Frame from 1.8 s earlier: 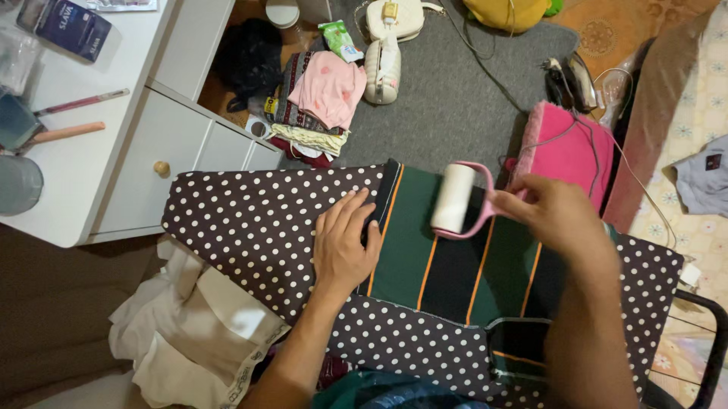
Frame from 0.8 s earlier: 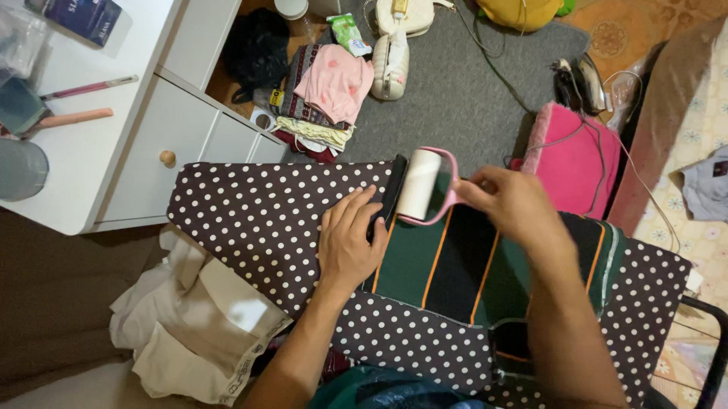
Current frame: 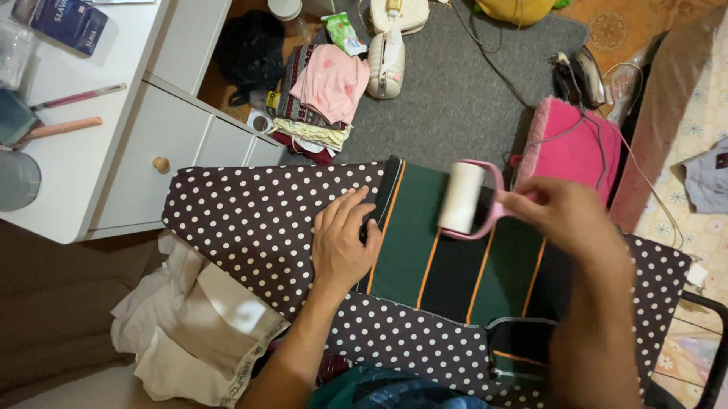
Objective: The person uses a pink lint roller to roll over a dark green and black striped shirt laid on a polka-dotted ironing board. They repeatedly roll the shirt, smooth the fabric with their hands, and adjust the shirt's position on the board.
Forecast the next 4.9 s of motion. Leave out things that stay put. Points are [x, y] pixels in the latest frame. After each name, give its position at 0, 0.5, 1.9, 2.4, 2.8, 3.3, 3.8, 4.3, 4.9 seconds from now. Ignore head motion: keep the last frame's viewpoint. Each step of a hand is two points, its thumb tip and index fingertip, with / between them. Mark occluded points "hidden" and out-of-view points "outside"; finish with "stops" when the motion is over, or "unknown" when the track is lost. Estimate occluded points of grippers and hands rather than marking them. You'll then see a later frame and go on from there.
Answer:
pink lint roller: [477, 200] [462, 198] [607, 258] [627, 294] [636, 319] [659, 335] [656, 341] stops
left hand: [370, 221]/[370, 207] [383, 224]/[371, 208] [527, 259]/[532, 227] [571, 307]/[579, 272] [621, 361]/[639, 315] [618, 369]/[638, 318] [489, 307]/[487, 262] [440, 277]/[424, 229] [433, 326]/[443, 272]
right hand: [504, 199]/[518, 200] [496, 202]/[508, 202] [653, 266]/[650, 261] [639, 333]/[634, 315] [642, 356]/[618, 340] [663, 382]/[684, 360] [537, 341]/[568, 316] [509, 290]/[549, 264] [492, 332]/[527, 299]

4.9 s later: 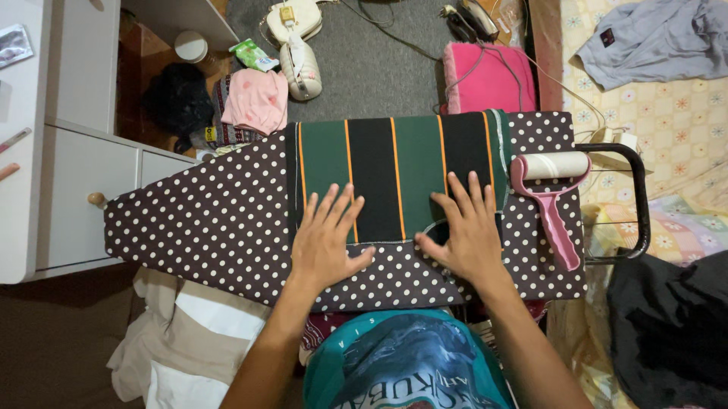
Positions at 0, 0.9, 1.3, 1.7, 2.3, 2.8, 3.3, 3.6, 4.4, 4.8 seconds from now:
pink lint roller: [551, 186] [551, 186] [551, 186] [551, 186] [551, 186] [551, 186] [554, 178] [572, 177] [386, 187] [423, 186]
green and black striped shirt: [398, 182] [398, 193] [397, 200] [400, 214] [408, 226] [402, 232] stops
left hand: [369, 250]/[358, 199] [328, 265]/[341, 234] [326, 286]/[341, 253] [331, 309]/[346, 277] [337, 330]/[351, 295] [473, 267]/[464, 222] [533, 228]/[514, 174] [506, 221]/[485, 172] [307, 207]/[290, 177] [293, 205]/[285, 194]
right hand: [420, 236]/[436, 196] [439, 277]/[447, 274] [442, 296]/[451, 290] [450, 321]/[458, 313] [455, 337]/[470, 335] [543, 254]/[570, 240] [549, 211]/[569, 194] [567, 207]/[589, 194] [408, 195]/[407, 176] [437, 184]/[441, 174]

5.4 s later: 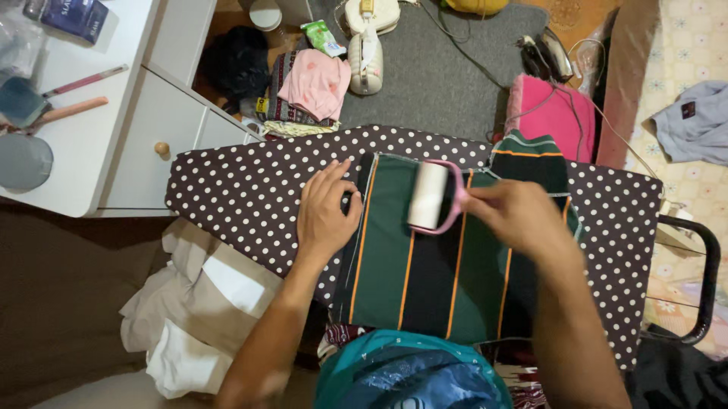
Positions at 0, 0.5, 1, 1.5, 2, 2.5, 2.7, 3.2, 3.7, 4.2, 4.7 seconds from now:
pink lint roller: [442, 198] [397, 188] [403, 188] [433, 194] [454, 198] [417, 193] [475, 203] [445, 197] [493, 206] [561, 220] [566, 219]
left hand: [355, 193]/[352, 191] [354, 192]/[350, 188] [349, 185]/[348, 178] [364, 193]/[349, 175] [360, 191]/[351, 179] [371, 208]/[374, 182] [371, 205]/[373, 181] [371, 204]/[373, 181] [373, 206]/[374, 181] [464, 232]/[466, 202] [467, 226]/[468, 192]
right hand: [463, 201]/[468, 193] [415, 193]/[421, 185] [421, 191]/[430, 186] [452, 196]/[461, 191] [475, 200]/[482, 196] [442, 197]/[448, 192] [495, 207]/[500, 202] [468, 202]/[474, 197] [515, 208]/[518, 206] [589, 225]/[591, 223] [595, 226]/[596, 221]

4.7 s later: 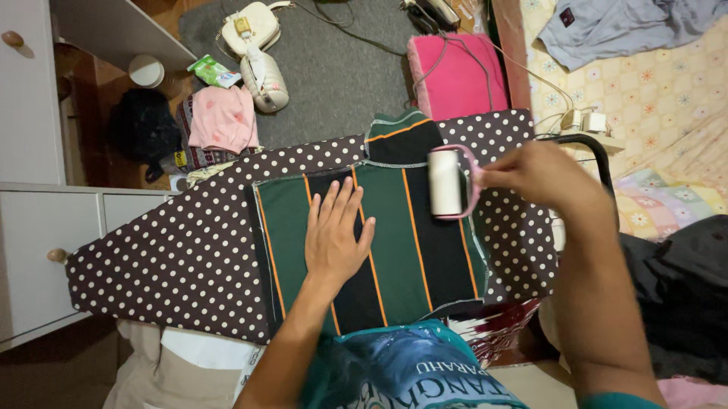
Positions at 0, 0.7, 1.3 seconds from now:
pink lint roller: [460, 182] [480, 180] [470, 178]
right hand: [482, 181]/[487, 174] [506, 179]/[508, 175] [491, 176]/[513, 172]

